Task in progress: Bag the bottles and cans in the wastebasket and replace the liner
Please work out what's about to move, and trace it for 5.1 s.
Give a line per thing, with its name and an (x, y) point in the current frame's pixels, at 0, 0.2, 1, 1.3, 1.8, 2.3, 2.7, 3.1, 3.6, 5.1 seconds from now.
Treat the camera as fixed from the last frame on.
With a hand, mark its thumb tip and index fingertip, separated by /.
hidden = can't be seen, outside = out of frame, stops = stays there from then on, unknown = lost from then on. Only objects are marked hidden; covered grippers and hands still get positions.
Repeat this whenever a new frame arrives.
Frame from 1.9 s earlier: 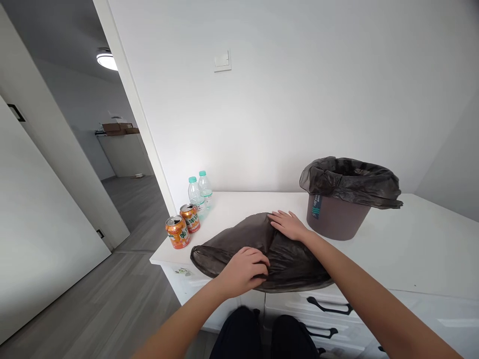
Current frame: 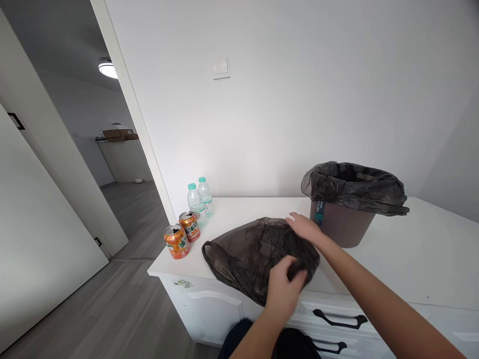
spare black trash bag: (258, 257) (255, 256) (241, 254) (242, 254) (239, 254) (245, 253) (230, 267) (236, 263) (242, 264) (253, 236)
left hand: (308, 278)/(308, 270) (263, 242)/(264, 238) (244, 234)/(246, 226) (245, 250)/(241, 237) (231, 247)/(235, 241) (233, 238)/(235, 229) (215, 240)/(221, 234) (241, 259)/(240, 248) (228, 248)/(231, 243) (253, 229)/(258, 225)
right hand: (288, 217)/(288, 217) (308, 211)/(300, 203) (250, 236)/(247, 227) (252, 239)/(251, 231) (274, 231)/(278, 230) (258, 215)/(257, 208) (221, 258)/(215, 256) (235, 250)/(233, 241) (253, 240)/(256, 242) (267, 234)/(267, 221)

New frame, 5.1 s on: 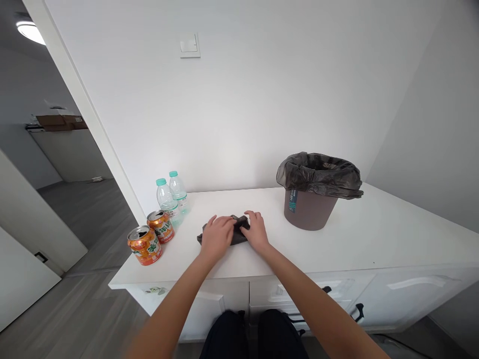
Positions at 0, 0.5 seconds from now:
spare black trash bag: (231, 230) (221, 226)
right hand: (245, 227)/(244, 214) (234, 224)/(233, 216)

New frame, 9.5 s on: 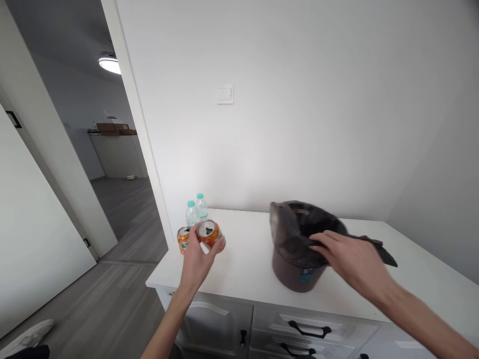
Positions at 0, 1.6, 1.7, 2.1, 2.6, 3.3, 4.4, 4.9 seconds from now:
brown wastebasket: (301, 259) (269, 258) stops
black wastebasket liner: (303, 231) (270, 235) stops
orange soda can: (184, 239) (184, 239) (184, 239) (183, 240) (256, 227) (270, 222) hidden hidden
clear bottle with teal cap: (192, 216) (192, 216) (192, 216) (192, 216) (192, 216) (192, 216) (269, 195) (263, 209)
left hand: (220, 240)/(204, 225) (222, 250)/(213, 233) (204, 243)/(194, 230) (188, 239)/(178, 231) (259, 241)/(233, 196) (217, 223)/(207, 212) (263, 193)/(257, 168) (200, 204)/(190, 197)
right hand: (313, 247)/(309, 240) (278, 216)/(280, 206) (279, 217)/(278, 211) (282, 221)/(277, 222) (262, 246)/(246, 212) (273, 215)/(273, 208) (262, 207)/(269, 178) (269, 206)/(279, 191)

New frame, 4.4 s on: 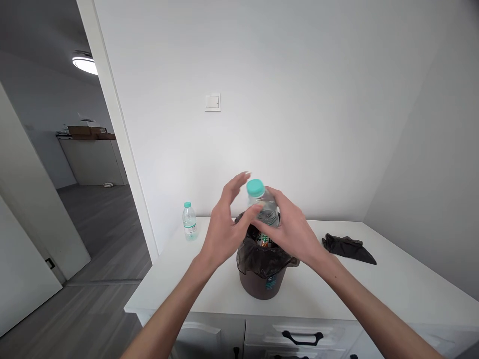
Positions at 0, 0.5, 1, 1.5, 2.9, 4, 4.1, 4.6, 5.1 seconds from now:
clear bottle with teal cap: (263, 209) (256, 222) (260, 225) (257, 221) stops
clear bottle with teal cap: (189, 221) (189, 221) (193, 218) (255, 201) (276, 219) (276, 224) stops
left hand: (256, 206)/(249, 181) (189, 216)/(178, 208) (193, 207)/(194, 202) (249, 191)/(241, 163) outside (264, 230)/(263, 224) (247, 222)/(245, 215) (208, 261)/(204, 254) (210, 269)/(204, 256)
right hand: (255, 219)/(261, 189) (261, 216)/(270, 200) (266, 213)/(268, 205) (254, 220)/(264, 184) (268, 227)/(284, 199) (271, 207)/(281, 196) (285, 202)/(291, 194) (343, 259)/(340, 248) (306, 231)/(303, 232)

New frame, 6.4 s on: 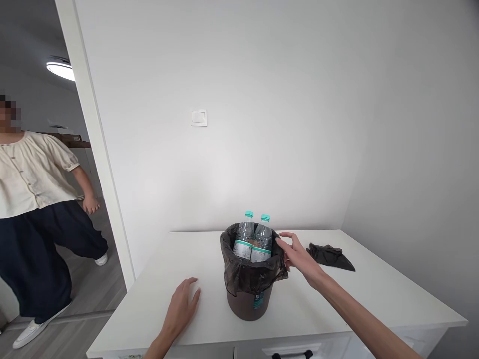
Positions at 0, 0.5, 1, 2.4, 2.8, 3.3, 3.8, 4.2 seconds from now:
black wastebasket liner: (253, 266) (254, 262) (256, 230) (259, 243) (256, 244) (254, 234) (252, 248) (251, 255)
left hand: (199, 289)/(198, 280) (227, 232)/(228, 238) (217, 193)/(211, 195) (186, 231)/(187, 224) (212, 294)/(210, 267) (225, 208)/(234, 211) unknown
right hand: (278, 240)/(281, 236) (283, 230)/(285, 233) (301, 193)/(308, 196) (340, 250)/(323, 246) (293, 282)/(290, 258) (296, 205)/(286, 209) (258, 214)/(254, 223) (255, 220)/(248, 230)

